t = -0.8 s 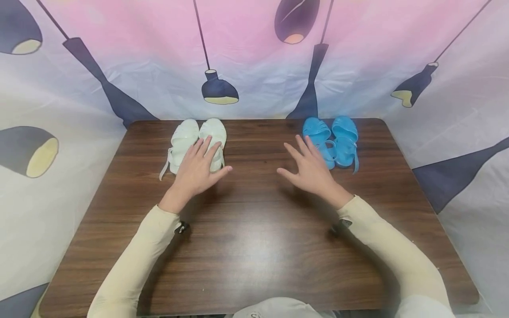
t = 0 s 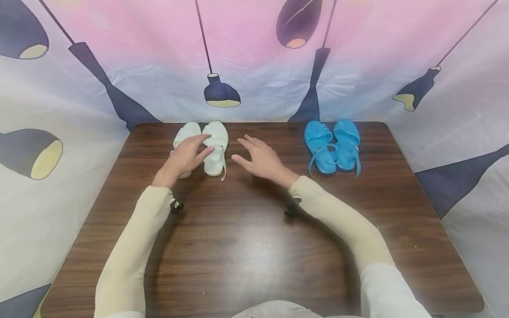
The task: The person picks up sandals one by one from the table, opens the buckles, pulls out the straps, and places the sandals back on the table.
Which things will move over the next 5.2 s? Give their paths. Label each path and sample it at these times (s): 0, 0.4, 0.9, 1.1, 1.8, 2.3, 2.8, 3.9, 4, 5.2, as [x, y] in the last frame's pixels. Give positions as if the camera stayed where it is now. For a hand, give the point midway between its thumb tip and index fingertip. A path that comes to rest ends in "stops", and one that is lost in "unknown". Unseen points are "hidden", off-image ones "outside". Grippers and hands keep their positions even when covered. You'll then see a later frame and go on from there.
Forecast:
white sandal: [215, 148] [215, 148] [214, 148] [214, 148] [216, 149] [216, 150] [221, 149] [267, 173] [269, 177] [268, 185]
left hand: [205, 141] [208, 145] [207, 148] [207, 147] [206, 143] [205, 140] [209, 139] [257, 166] [259, 170] [259, 184]
right hand: [229, 147] [217, 147] [212, 149] [212, 149] [214, 148] [213, 150] [219, 149] [268, 175] [270, 178] [270, 194]

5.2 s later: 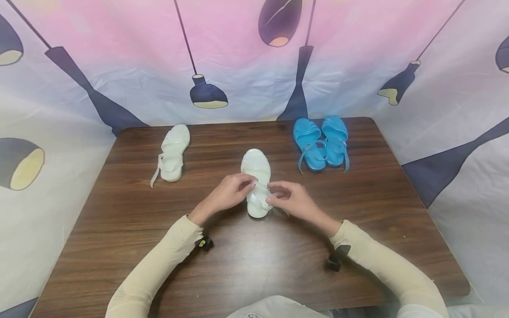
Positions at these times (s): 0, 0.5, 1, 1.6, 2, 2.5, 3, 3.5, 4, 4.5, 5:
left hand: [249, 184] [253, 182] [264, 185] [259, 192] stops

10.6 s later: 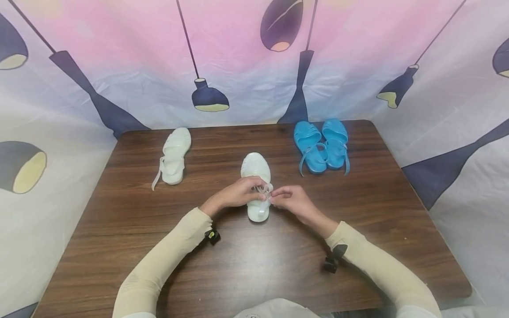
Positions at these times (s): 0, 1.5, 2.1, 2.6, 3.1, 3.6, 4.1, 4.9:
left hand: [260, 196] [261, 197] [261, 196] [261, 196] [261, 195] [259, 190] [255, 186] [252, 188]
right hand: [263, 199] [262, 192] [264, 188] [275, 188] [278, 200] [265, 190] [256, 192] [259, 193]

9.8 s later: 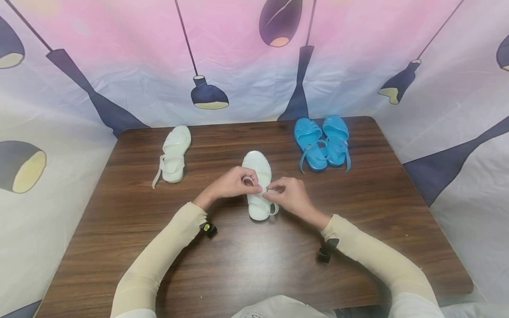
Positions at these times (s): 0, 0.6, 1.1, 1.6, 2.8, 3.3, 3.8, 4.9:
left hand: [252, 191] [257, 193] [251, 191] [255, 190] [251, 187] [254, 191] [250, 189] [263, 169]
right hand: [259, 192] [260, 193] [261, 192] [259, 192] [261, 192] [261, 192] [263, 191] [274, 183]

